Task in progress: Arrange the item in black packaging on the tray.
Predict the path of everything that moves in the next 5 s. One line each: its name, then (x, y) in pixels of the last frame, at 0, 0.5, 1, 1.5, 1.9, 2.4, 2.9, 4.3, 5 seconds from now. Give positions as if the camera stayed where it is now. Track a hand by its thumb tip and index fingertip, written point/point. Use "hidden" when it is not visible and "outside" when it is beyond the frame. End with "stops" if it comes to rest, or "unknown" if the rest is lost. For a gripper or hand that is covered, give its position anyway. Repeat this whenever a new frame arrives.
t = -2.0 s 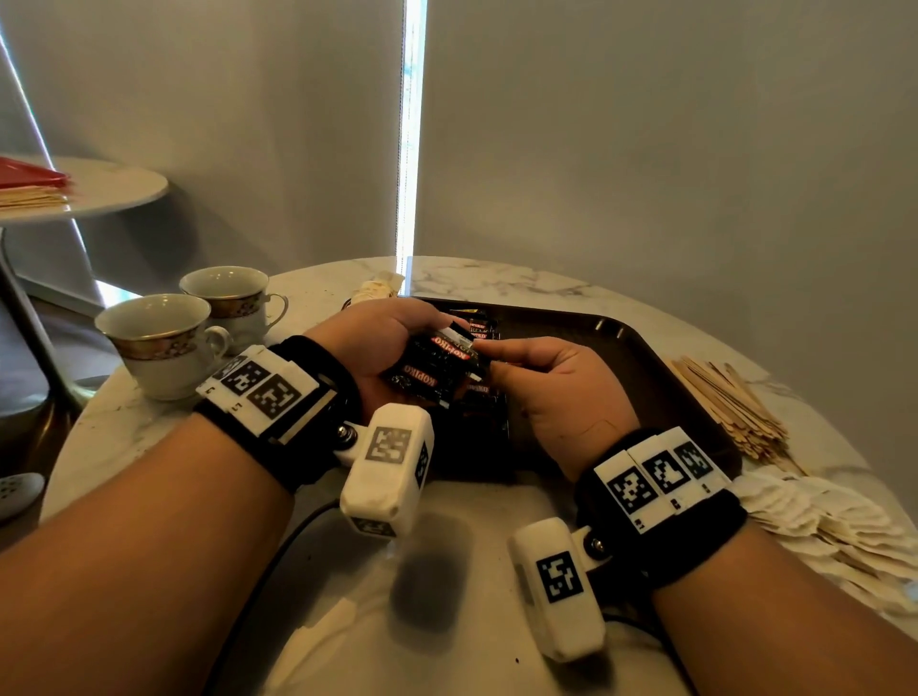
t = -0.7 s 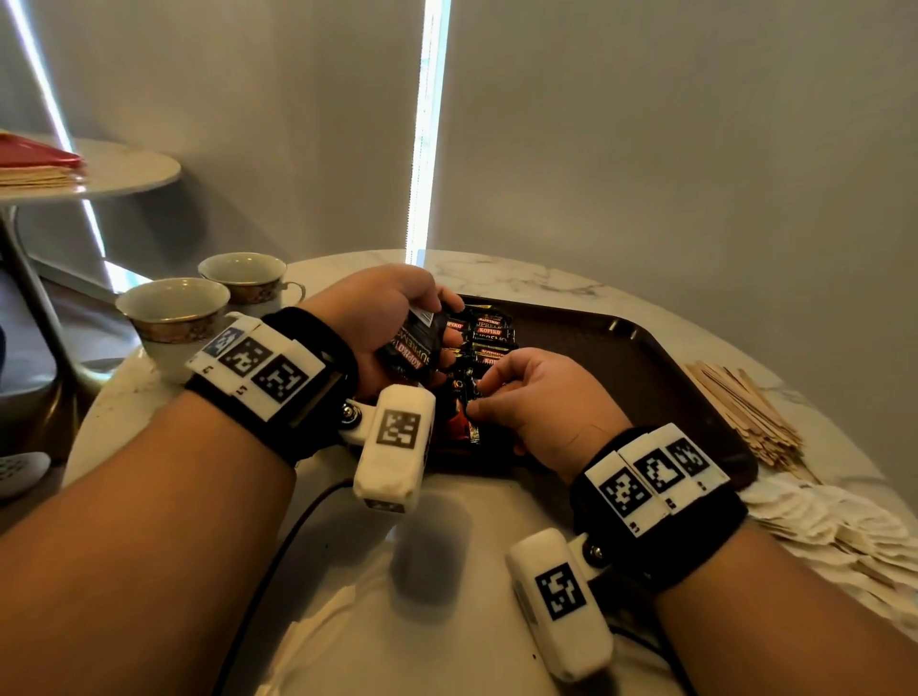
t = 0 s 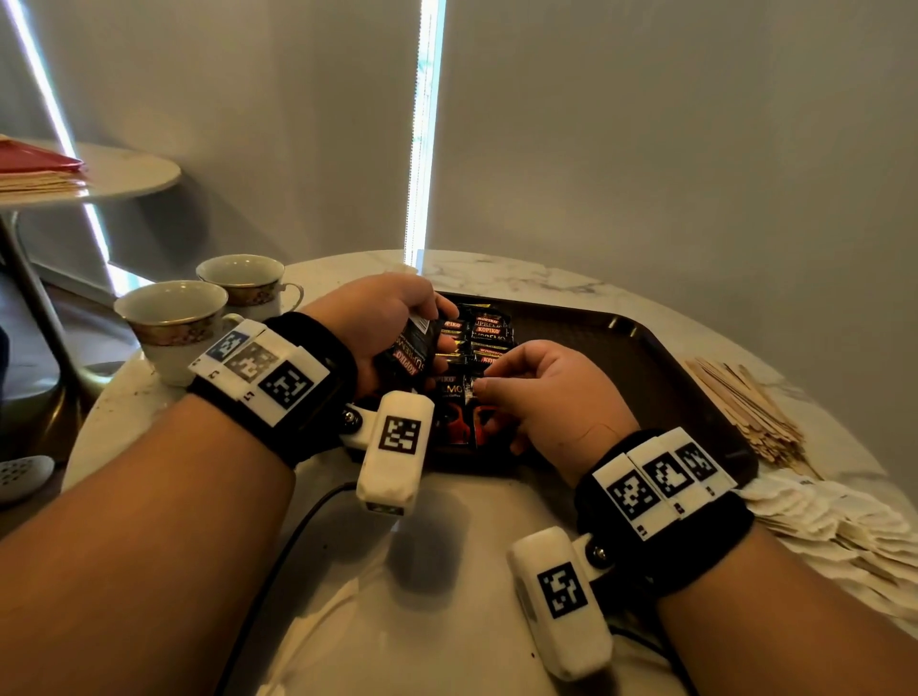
black coffee sachet: (412, 349) (407, 339) (455, 320) (466, 328) (471, 342) (492, 355) (423, 342) (379, 390) (379, 390)
black coffee sachet: hidden hidden hidden hidden (433, 363) (414, 318) (373, 308) hidden hidden
left hand: (429, 317)/(456, 321) (423, 301)/(453, 312) (444, 294)/(481, 286) (461, 307)/(486, 290) (461, 317)/(482, 313) (433, 308)/(467, 289) (415, 301)/(420, 293) (370, 348)/(386, 336) (355, 333)/(378, 332)
right hand: (472, 385)/(485, 376) (487, 380)/(478, 379) (494, 371)/(502, 301) (499, 358)/(491, 318) (507, 353)/(494, 334) (514, 340)/(520, 325) (501, 353)/(503, 332) (508, 352)/(505, 337) (506, 351)/(503, 341)

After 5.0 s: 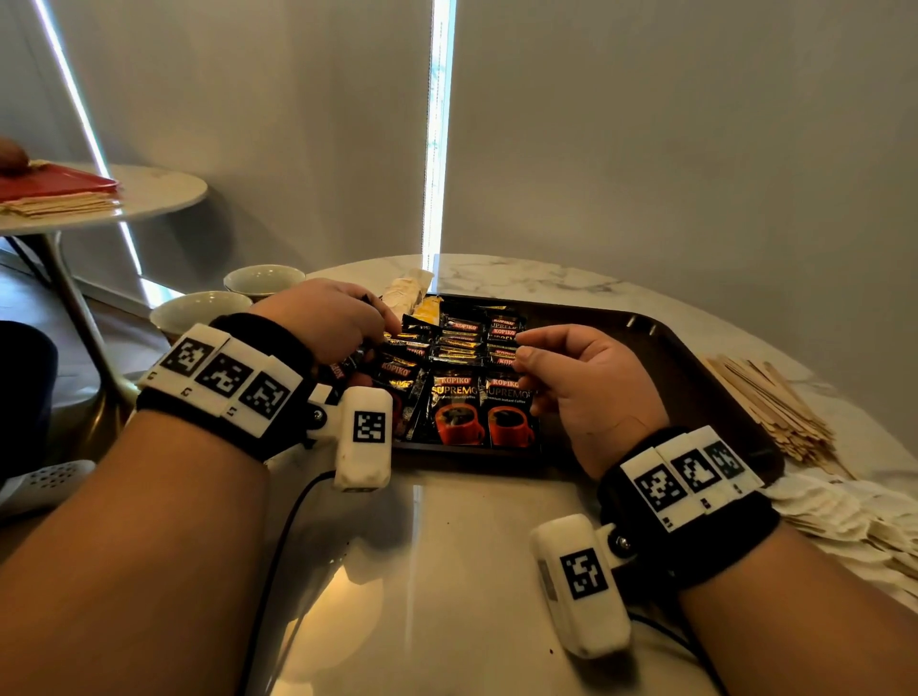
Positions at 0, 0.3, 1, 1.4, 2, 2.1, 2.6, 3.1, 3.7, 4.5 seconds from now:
black coffee sachet: hidden hidden (317, 270) (325, 274) (450, 320) (462, 324) (486, 320) (462, 356) (448, 361) (427, 406)
left hand: (374, 338)/(396, 337) (370, 319)/(390, 320) (307, 250)/(336, 223) (313, 251)/(349, 228) (445, 306)/(458, 289) (456, 317)/(463, 303) (441, 298)/(446, 320) (459, 320)/(460, 318) (437, 295)/(434, 305) (395, 317)/(409, 338)
right hand: (521, 352)/(518, 342) (520, 351)/(516, 350) (370, 420)/(368, 362) (398, 416)/(367, 373) (506, 344)/(497, 300) (499, 349)/(488, 306) (503, 332)/(498, 326) (491, 321)/(487, 325) (474, 348)/(482, 322) (443, 390)/(442, 360)

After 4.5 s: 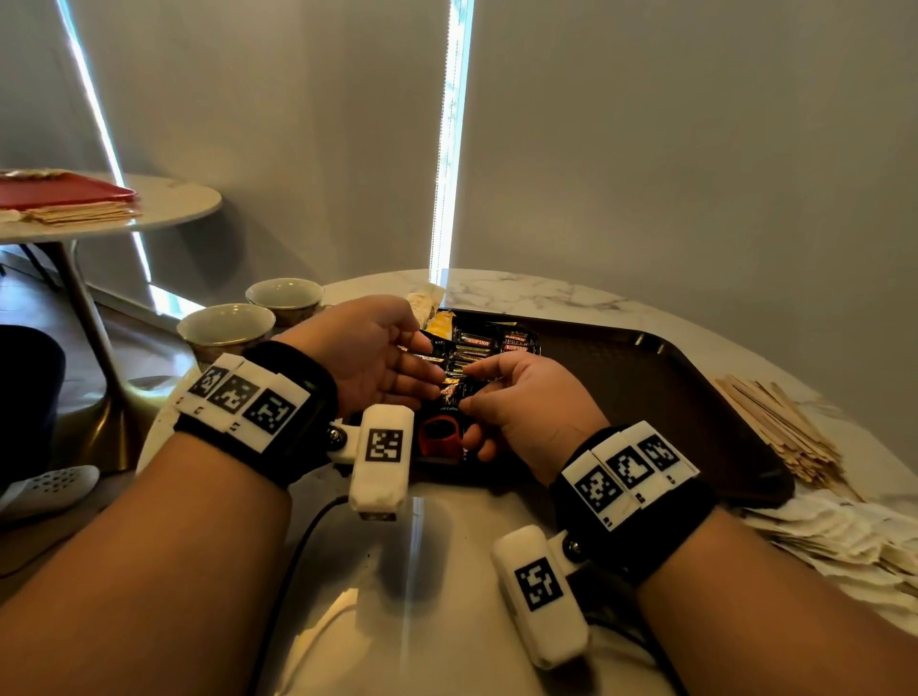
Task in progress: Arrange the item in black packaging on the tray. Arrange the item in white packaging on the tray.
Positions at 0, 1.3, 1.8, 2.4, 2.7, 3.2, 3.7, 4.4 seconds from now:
left hand: (415, 333)/(428, 353) (409, 271)/(412, 293) (404, 271)/(416, 293) (403, 272)/(415, 293) (409, 272)/(413, 294) (403, 270)/(415, 295) (414, 269)/(418, 291) (398, 267)/(396, 285)
right hand: (461, 406)/(459, 376) (551, 298)/(543, 345) (538, 264)/(534, 322) (536, 247)/(543, 312) (527, 242)/(531, 308) (533, 236)/(529, 308) (555, 274)/(543, 354) (600, 303)/(586, 355)

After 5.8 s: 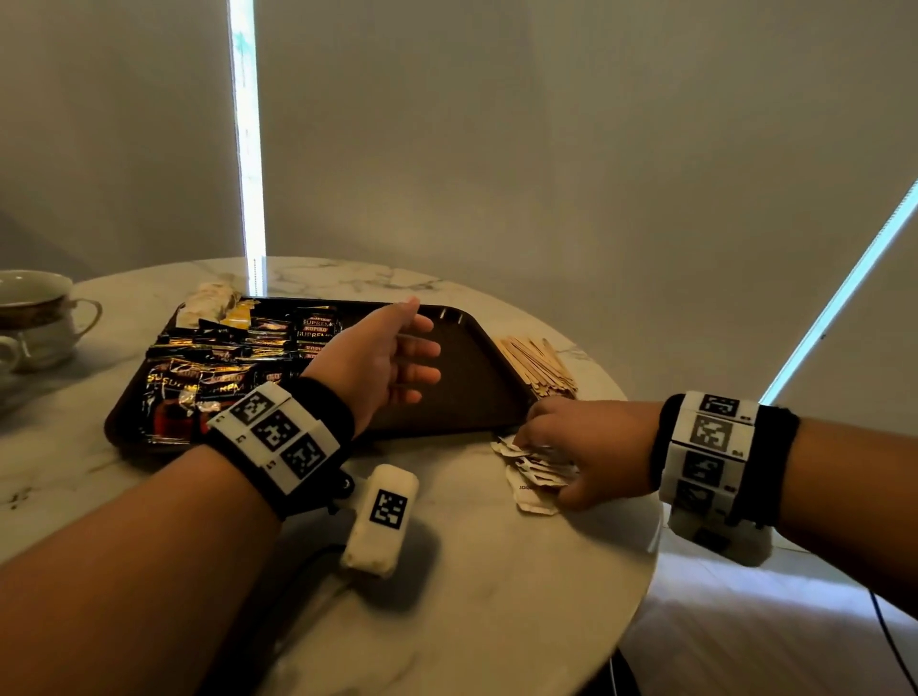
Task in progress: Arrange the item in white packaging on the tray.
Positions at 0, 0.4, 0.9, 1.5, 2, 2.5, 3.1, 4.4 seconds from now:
bunch of white sugar packets: (536, 462) (542, 461) (539, 462) (524, 442) (445, 352) (448, 354) (441, 367) (425, 348)
left hand: (411, 301)/(432, 327) (412, 306)/(431, 334) (419, 309)/(435, 338) (431, 325)/(442, 353) (436, 304)/(496, 334) (454, 309)/(491, 317) (457, 352)/(488, 342) (421, 301)/(457, 318)
right hand: (544, 501)/(505, 437) (564, 483)/(514, 441) (547, 488)/(510, 446) (531, 463)/(519, 439) (434, 388)/(428, 349) (423, 394)/(411, 314) (417, 400)/(419, 332) (437, 330)/(431, 306)

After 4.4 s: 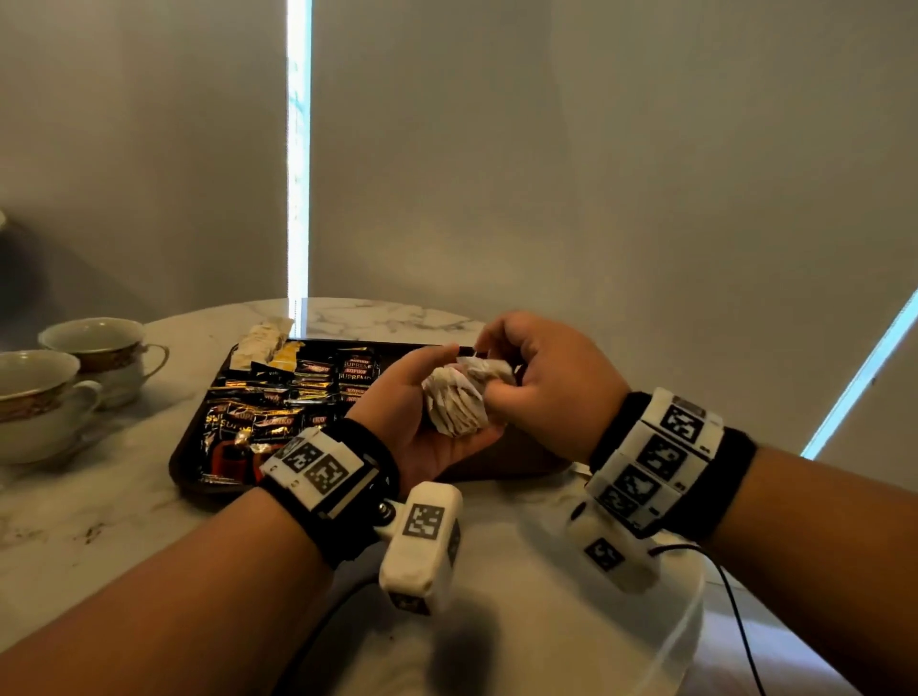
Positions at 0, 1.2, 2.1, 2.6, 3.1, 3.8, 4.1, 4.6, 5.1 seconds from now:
bunch of white sugar packets: (462, 395) (365, 344) (341, 323) (348, 352) (353, 363) (331, 348) (330, 347) (328, 349) (321, 344)
white sugar packet: hidden hidden hidden (366, 306) (396, 338) (422, 361) (405, 381) (392, 377) (390, 375)
dark brown tray: (376, 410) (376, 410) (402, 442) stops
left hand: (463, 354)/(496, 370) (365, 331)/(384, 305) (346, 314)/(353, 293) (361, 330)/(362, 310) (375, 327)/(378, 334) (338, 319)/(337, 315) (336, 317)/(335, 313) (336, 315)/(340, 321) (316, 321)/(334, 309)
right hand: (478, 383)/(473, 360) (393, 315)/(400, 312) (449, 539)/(422, 524) (374, 327)/(365, 325) (390, 339)/(378, 337) (434, 375)/(430, 369) (423, 386)/(420, 380) (417, 366)/(399, 368) (425, 351)/(399, 368)

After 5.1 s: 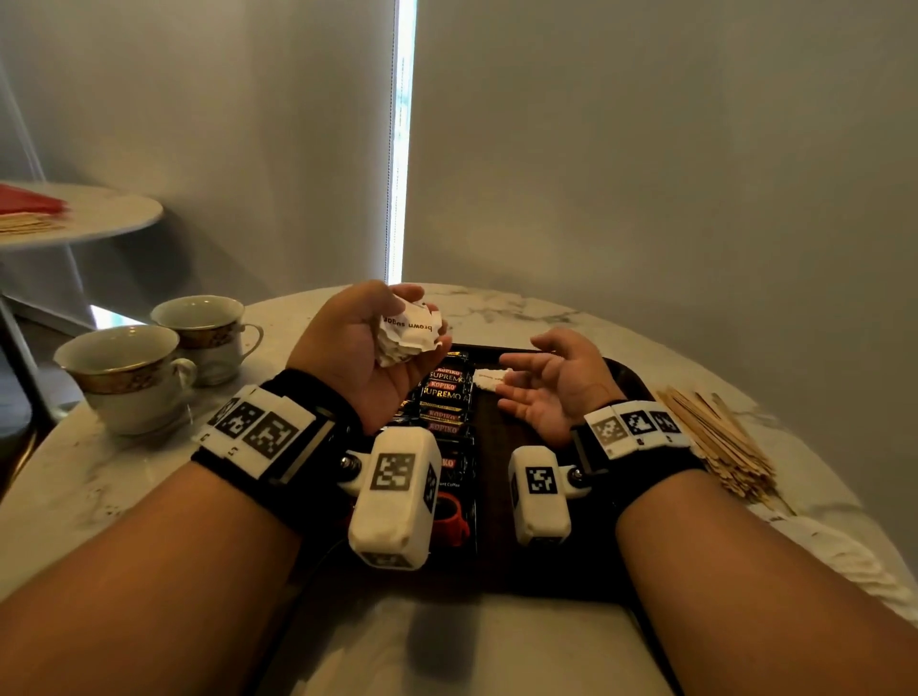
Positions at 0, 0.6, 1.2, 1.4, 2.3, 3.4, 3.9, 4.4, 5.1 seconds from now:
bunch of white sugar packets: (409, 332) (409, 334) (412, 335) (419, 337) (430, 350) (406, 336) (407, 339) (406, 338) (427, 353)
white sugar packet: hidden hidden hidden hidden (499, 339) (552, 349) (539, 377) (538, 379) hidden
left hand: (405, 304)/(425, 290) (405, 310)/(423, 294) (408, 311)/(429, 291) (418, 311)/(432, 299) (457, 313)/(458, 311) (414, 297)/(414, 303) (418, 300)/(419, 308) (414, 299)/(422, 306) (446, 325)/(446, 303)
right hand: (528, 346)/(495, 362) (543, 331)/(506, 354) (535, 323)/(488, 355) (541, 316)/(494, 343) (489, 321)/(484, 299) (573, 372)/(563, 357) (567, 381)/(552, 377) (565, 370)/(553, 365) (478, 343)/(458, 350)

